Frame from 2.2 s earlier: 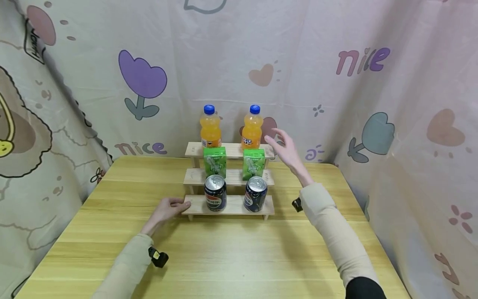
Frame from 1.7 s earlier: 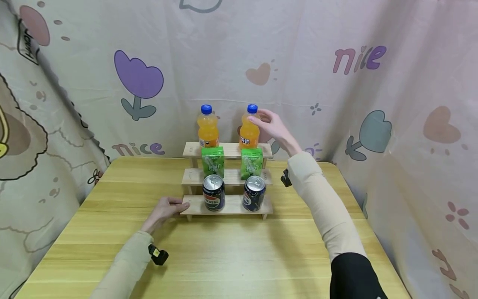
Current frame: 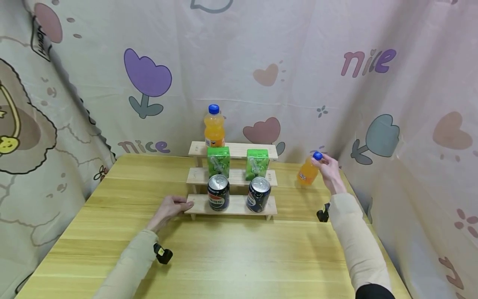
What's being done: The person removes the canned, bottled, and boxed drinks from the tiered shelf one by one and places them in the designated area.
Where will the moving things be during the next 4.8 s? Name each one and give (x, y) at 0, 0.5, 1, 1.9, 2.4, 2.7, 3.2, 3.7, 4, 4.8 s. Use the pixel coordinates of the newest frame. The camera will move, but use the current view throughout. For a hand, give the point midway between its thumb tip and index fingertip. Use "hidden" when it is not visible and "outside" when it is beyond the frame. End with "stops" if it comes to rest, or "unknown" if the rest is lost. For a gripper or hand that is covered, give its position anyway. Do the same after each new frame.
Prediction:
orange soda bottle with blue cap: (214, 128) (214, 128) (214, 128) (215, 128) (219, 127) (236, 120) (278, 118) (293, 137) (292, 153) (288, 171)
right hand: (312, 156) (314, 157) (281, 121) (205, 110) (211, 106) (230, 98) (277, 97) (294, 120) (292, 138) (289, 158)

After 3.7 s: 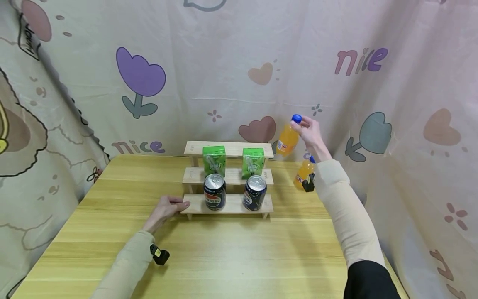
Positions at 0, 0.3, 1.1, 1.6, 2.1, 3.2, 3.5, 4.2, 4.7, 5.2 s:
orange soda bottle with blue cap: (288, 136) (287, 152) (284, 169) stops
green drink carton: (253, 162) (253, 162) (253, 162) (253, 162) (253, 162) (270, 165) (284, 167) (311, 182) (312, 189) (312, 191)
right hand: (289, 119) (287, 137) (285, 156) (282, 148) (263, 150) (273, 158) (288, 162) (314, 177) (315, 183) (317, 180)

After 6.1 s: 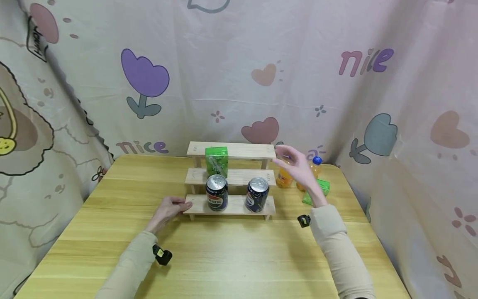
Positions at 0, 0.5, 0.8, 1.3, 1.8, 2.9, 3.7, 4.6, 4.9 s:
green drink carton: (217, 161) (217, 161) (217, 161) (217, 161) (223, 159) (290, 163) (288, 184) stops
right hand: (271, 154) (234, 151) (220, 153) (212, 153) (220, 150) (292, 156) (288, 175) (288, 178) (283, 180)

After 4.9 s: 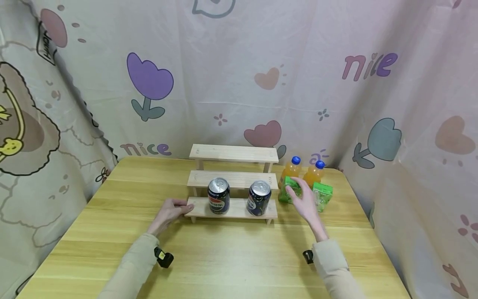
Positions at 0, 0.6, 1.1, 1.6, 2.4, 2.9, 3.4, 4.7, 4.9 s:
dark Pepsi can: (258, 199) (258, 199) (259, 198) (259, 197) (284, 201) (306, 203) (318, 208) stops
right hand: (285, 183) (265, 190) (251, 191) (251, 190) (278, 195) (301, 197) (315, 202) (319, 201) (305, 195)

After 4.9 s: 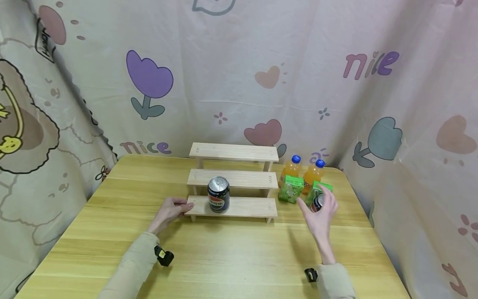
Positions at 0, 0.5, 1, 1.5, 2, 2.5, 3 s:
dark Pepsi can: (219, 194) (219, 194) (218, 194) (219, 193) (223, 193) (252, 190) (286, 189)
right hand: (305, 194) (251, 187) (215, 189) (209, 188) (213, 187) (244, 184) (281, 182)

